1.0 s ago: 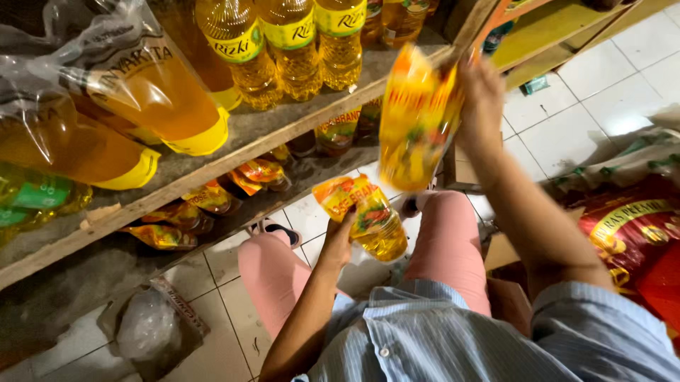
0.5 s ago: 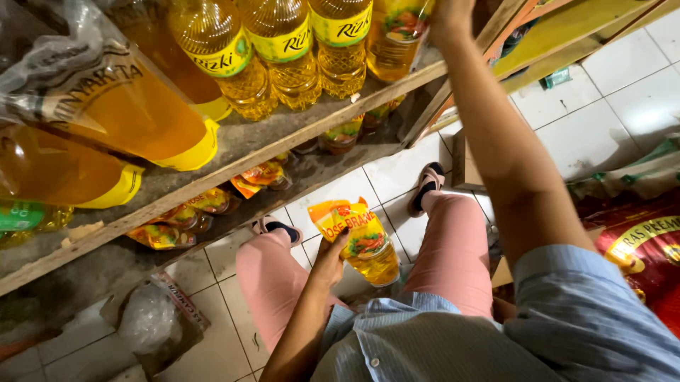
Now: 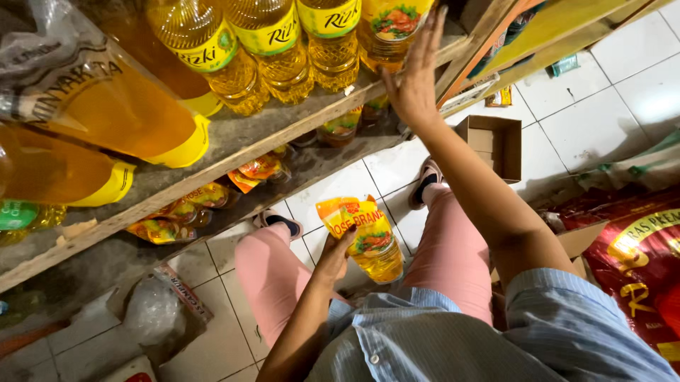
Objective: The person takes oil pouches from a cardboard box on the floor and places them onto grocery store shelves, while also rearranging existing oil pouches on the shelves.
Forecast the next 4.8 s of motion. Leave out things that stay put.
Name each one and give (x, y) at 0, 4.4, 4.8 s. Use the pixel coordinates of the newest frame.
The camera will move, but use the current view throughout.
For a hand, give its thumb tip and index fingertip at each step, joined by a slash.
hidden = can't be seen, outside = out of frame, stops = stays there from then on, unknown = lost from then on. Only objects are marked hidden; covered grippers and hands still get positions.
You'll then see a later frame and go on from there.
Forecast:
yellow Rose Brand oil pouch: (393, 28) (381, 1) hidden
left hand: (355, 229)/(360, 214) (418, 14)/outside (408, 5)/outside
right hand: (385, 62)/(430, 28) (411, 39)/outside (417, 36)/outside

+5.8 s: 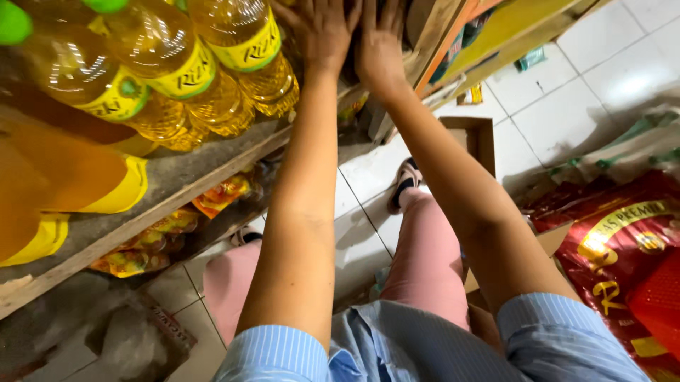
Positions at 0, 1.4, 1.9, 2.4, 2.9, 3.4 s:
yellow Rose Brand oil pouch: hidden hidden hidden (527, 331) (480, 313) (385, 266)
yellow Rose Brand oil pouch: hidden hidden hidden (523, 369) (448, 283) (344, 240)
left hand: (356, 1)/outside (501, 235)/(500, 199) (497, 328)/(504, 298) (503, 369)/(552, 334) (454, 305)/(460, 262) (338, 246)/(339, 228)
right hand: (364, 40)/outside (480, 308)/(489, 296) (490, 294)/(494, 291) (529, 340)/(526, 324) (477, 275)/(444, 271) (384, 242)/(375, 227)

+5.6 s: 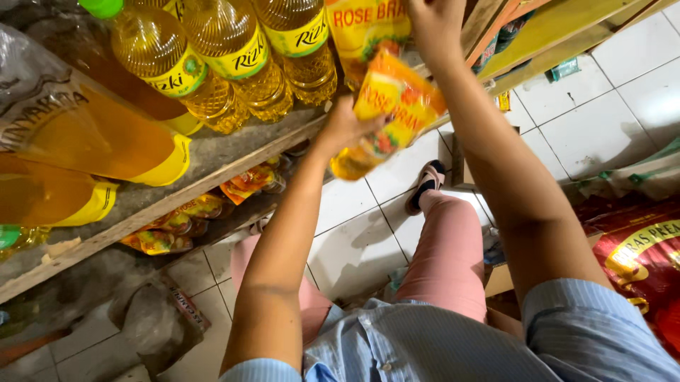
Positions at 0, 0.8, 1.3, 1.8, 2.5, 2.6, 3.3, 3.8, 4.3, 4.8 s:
yellow Rose Brand oil pouch: (369, 32) (362, 38) (359, 32) (376, 23) outside stops
yellow Rose Brand oil pouch: (385, 115) (316, 245) (319, 247) (327, 246) (388, 79) (381, 64) (387, 35) (383, 24) (362, 55) (369, 78)
left hand: (387, 117)/(384, 104) (315, 239)/(311, 208) (315, 243)/(312, 209) (329, 239)/(327, 209) (389, 65)/(386, 44) (384, 44)/(381, 29) (388, 13)/outside outside (362, 31)/(352, 17) (368, 64)/(361, 49)
right hand: outside (358, 67)/(383, 28) (361, 64)/(374, 14) (356, 67)/(396, 18) (391, 61)/(366, 57) (394, 52)/(360, 51) (389, 21)/(361, 20) (380, 27)/(360, 20) (363, 77)/(364, 48) (381, 88)/(381, 65)

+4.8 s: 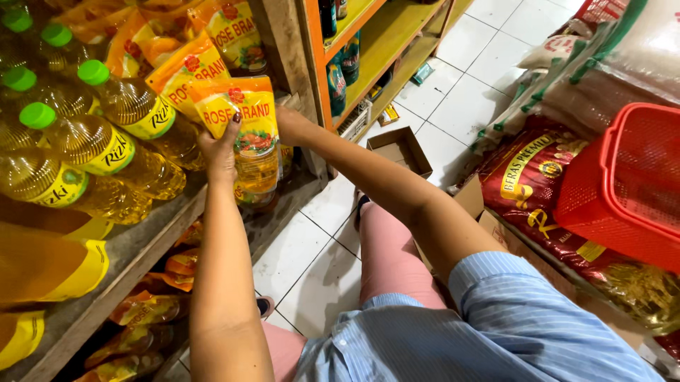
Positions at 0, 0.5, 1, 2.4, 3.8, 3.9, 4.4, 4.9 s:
yellow Rose Brand oil pouch: (189, 79) (189, 79) (189, 79) (176, 73) (171, 68) (167, 67) (177, 63) (180, 71)
yellow Rose Brand oil pouch: (244, 129) (255, 158) (277, 90) (242, 62) (230, 45) (228, 46) (230, 45) (241, 55)
left hand: (235, 119)/(228, 110) (245, 157)/(240, 151) (274, 111)/(228, 88) (264, 124)/(247, 91) (271, 119)/(241, 79) (252, 114)/(233, 78) (245, 96)/(226, 64) (242, 86)/(224, 55)
right hand: (265, 133)/(257, 116) (287, 175)/(279, 155) (288, 123)/(288, 93) (263, 107)/(276, 75) (247, 103)/(249, 56) (246, 101)/(248, 56) (246, 91)/(250, 46) (244, 80)/(249, 41)

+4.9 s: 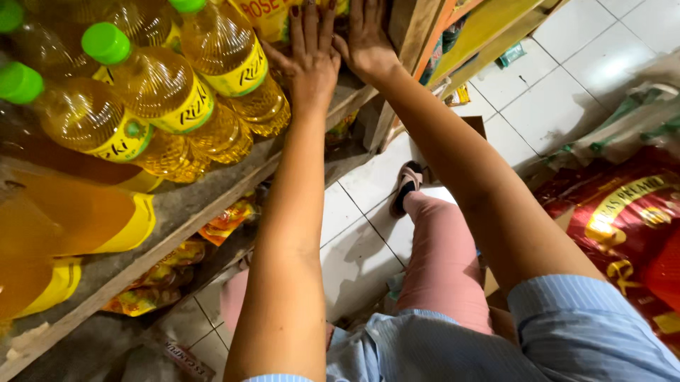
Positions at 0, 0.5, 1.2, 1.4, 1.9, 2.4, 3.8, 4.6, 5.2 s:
yellow Rose Brand oil pouch: (271, 15) (272, 7) (274, 6) (275, 0) (276, 38) stops
yellow Rose Brand oil pouch: (340, 6) outside outside outside (341, 23) (336, 4) (370, 39) stops
yellow Rose Brand oil pouch: hidden hidden hidden hidden hidden hidden hidden (509, 303) (387, 254)
left hand: (334, 48)/(328, 8) (331, 70)/(330, 31) (341, 76)/(339, 39) (340, 67)/(340, 33) (345, 77)/(355, 32) (343, 62)/(352, 14) (471, 325)/(477, 297) (498, 302)/(496, 278) (363, 245)/(371, 221)
right hand: (334, 39)/outside (336, 66)/(350, 12) (346, 70)/(367, 19) (349, 75)/(368, 25) (351, 79)/(361, 67) (365, 69)/(366, 54) (478, 291)/(483, 283) (512, 319)/(507, 322) (415, 303)/(425, 280)

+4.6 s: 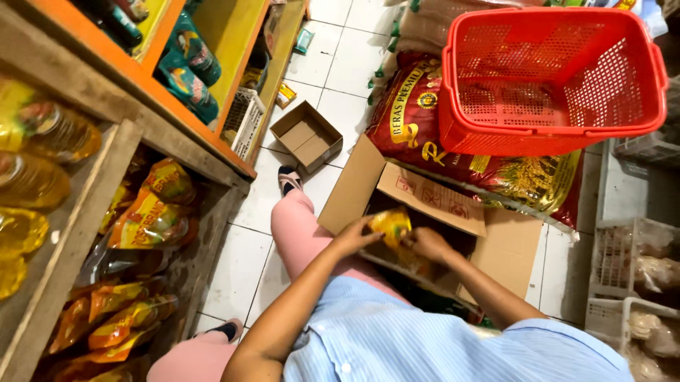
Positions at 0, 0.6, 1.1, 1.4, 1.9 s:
yellow Rose Brand oil pouch: (393, 230) (206, 279) (211, 311) (188, 337) (165, 309)
left hand: (380, 236)/(374, 217) (169, 289)/(176, 262) (191, 319)/(194, 298) (165, 340)/(183, 325) (145, 328)/(154, 317)
right hand: (401, 241)/(404, 245) (247, 303)/(248, 278) (230, 297)/(223, 290) (211, 322)/(212, 317) (191, 319)/(191, 316)

